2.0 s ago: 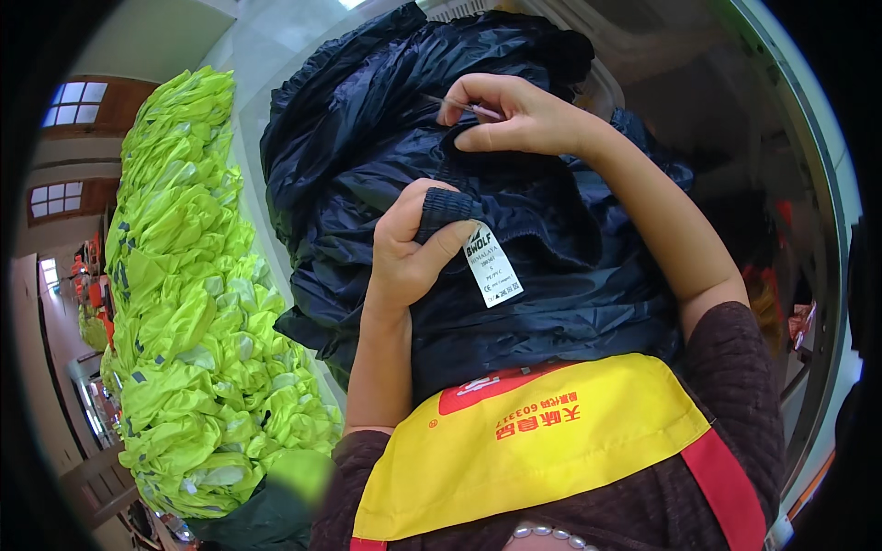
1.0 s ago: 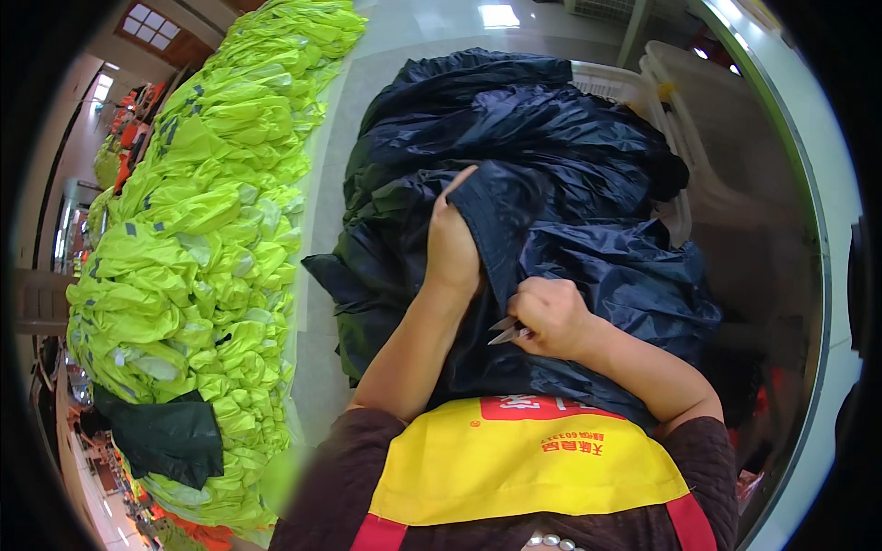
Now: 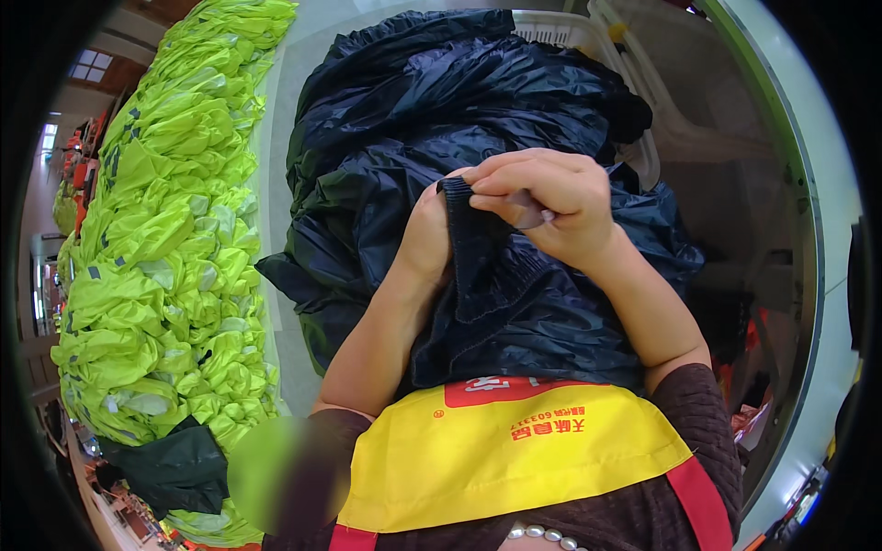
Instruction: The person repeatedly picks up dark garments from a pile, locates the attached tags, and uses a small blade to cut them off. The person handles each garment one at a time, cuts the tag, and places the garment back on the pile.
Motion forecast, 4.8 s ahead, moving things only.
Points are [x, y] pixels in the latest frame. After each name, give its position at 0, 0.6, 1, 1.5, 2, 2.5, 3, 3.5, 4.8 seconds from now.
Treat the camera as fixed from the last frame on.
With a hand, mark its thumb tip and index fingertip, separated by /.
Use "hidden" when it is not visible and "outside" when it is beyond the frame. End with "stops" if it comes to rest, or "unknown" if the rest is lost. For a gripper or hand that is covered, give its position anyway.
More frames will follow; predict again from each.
small metal thread snips: [532, 209] [525, 198] [522, 201] [533, 168] [548, 170] [574, 278] [521, 197] [509, 200] [635, 185]
navy elastic-waist pants: [503, 282] [507, 284] [513, 288] [510, 287] [509, 285] [505, 287] [509, 288] [510, 287] [457, 263]
left hand: [465, 175]/[498, 176] [481, 193]/[497, 201] [493, 198]/[509, 207] [488, 198]/[508, 202] [488, 192]/[511, 192] [483, 188]/[501, 197] [481, 191]/[510, 190] [489, 194]/[511, 197] [364, 379]/[357, 377]
right hand: [484, 197]/[484, 183] [527, 223]/[529, 186] [526, 228]/[532, 188] [539, 201]/[534, 185] [497, 190]/[511, 187] [549, 292]/[547, 253] [527, 218]/[528, 186] [522, 208]/[526, 189] [611, 189]/[619, 171]

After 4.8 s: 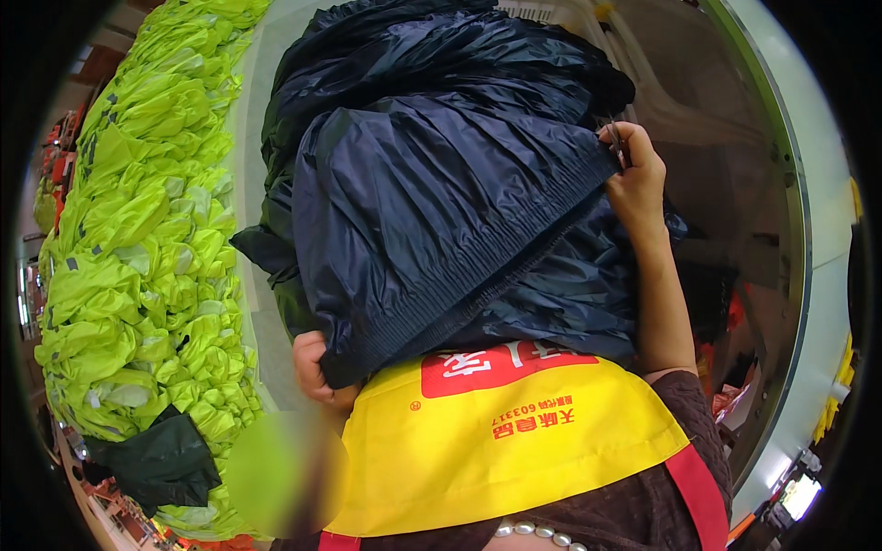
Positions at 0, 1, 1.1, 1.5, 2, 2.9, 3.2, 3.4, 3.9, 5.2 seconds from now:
small metal thread snips: [619, 146] [607, 184] [612, 185] [609, 194] [605, 198] [611, 198] [641, 200] [641, 246] [646, 261] [661, 197]
navy elastic-waist pants: [434, 220] [446, 225] [448, 225] [471, 226] [476, 231] [448, 226] [462, 220] [455, 233] [451, 229] [483, 150]
left hand: [339, 348]/[332, 347] [371, 374]/[353, 329] [358, 384]/[346, 329] [513, 214]/[506, 196] [490, 161]/[494, 172] [289, 209]/[289, 144] [336, 243]/[331, 224] [338, 326]/[343, 293] [390, 191]/[424, 158] [321, 158]/[304, 115]
right hand: [593, 150]/[602, 132] [583, 192]/[591, 173] [584, 193]/[593, 173] [583, 200]/[591, 178] [596, 212]/[598, 187] [602, 213]/[599, 185] [626, 211]/[621, 184] [636, 255]/[628, 230] [632, 269]/[627, 249] [646, 193]/[642, 200]

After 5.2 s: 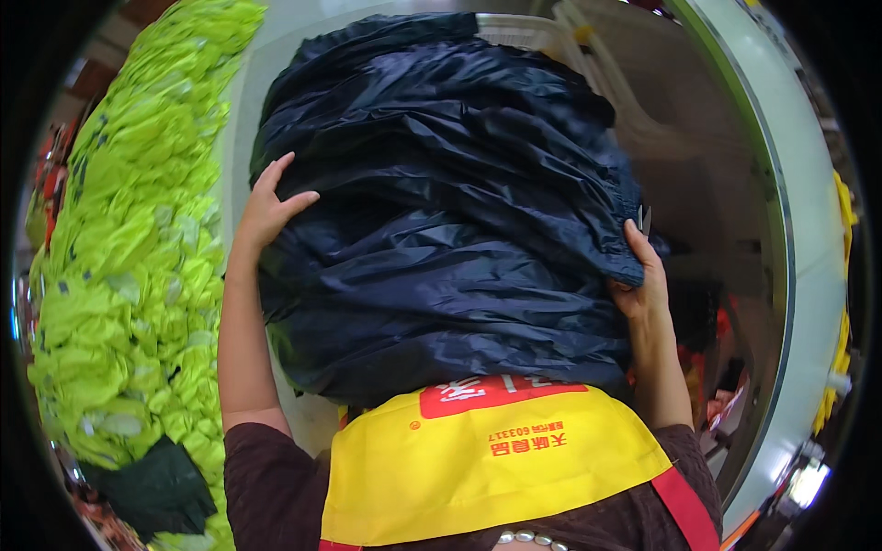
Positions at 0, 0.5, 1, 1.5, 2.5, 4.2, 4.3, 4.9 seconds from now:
small metal thread snips: [644, 225] [669, 251] [687, 252] [700, 256] [500, 179] [653, 184] [650, 169] [645, 170]
navy elastic-waist pants: [469, 186] [512, 192] [527, 277] [542, 269] [438, 132] hidden hidden hidden
navy elastic-waist pants: hidden hidden hidden hidden [451, 266] [481, 142] [469, 111] [462, 213]
left hand: [310, 195]/[293, 151] [343, 187]/[337, 166] [307, 328]/[294, 303] [528, 188]/[519, 209] [392, 125]/[383, 126] [434, 40]/[449, 47] outside [317, 185]/[323, 191]
right hand: [628, 222]/[625, 229] [648, 257]/[643, 239] [667, 263]/[665, 253] [682, 259]/[675, 245] [493, 186]/[489, 191] [609, 213]/[604, 169] [616, 179]/[611, 139] [624, 175]/[621, 187]

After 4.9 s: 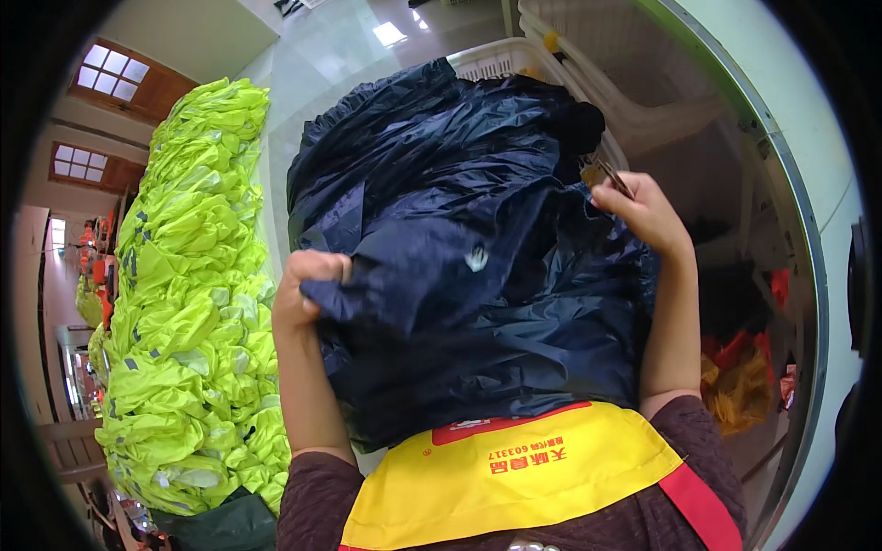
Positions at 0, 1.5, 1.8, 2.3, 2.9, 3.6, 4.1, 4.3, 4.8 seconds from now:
small metal thread snips: [616, 180] [568, 187] [470, 167] [464, 150] [425, 161] [467, 204] [488, 200] [488, 207] [499, 201]
navy elastic-waist pants: [462, 269] [470, 259] [478, 277] [478, 283] [483, 295] [488, 292] [483, 304] [482, 309] [497, 299]
left hand: [308, 293]/[325, 287] [406, 249]/[419, 217] [427, 261]/[444, 246] [431, 281]/[434, 265] [441, 276]/[434, 254] [449, 253]/[448, 246] [452, 250]/[446, 252] [451, 251]/[451, 251] [453, 259]/[455, 256]
right hand: [593, 194]/[599, 205] [550, 208]/[549, 189] [462, 199]/[444, 181] [453, 170]/[452, 150] [402, 180]/[410, 190] [433, 250]/[412, 217] [434, 222]/[429, 218] [435, 222]/[433, 215] [510, 219]/[494, 208]

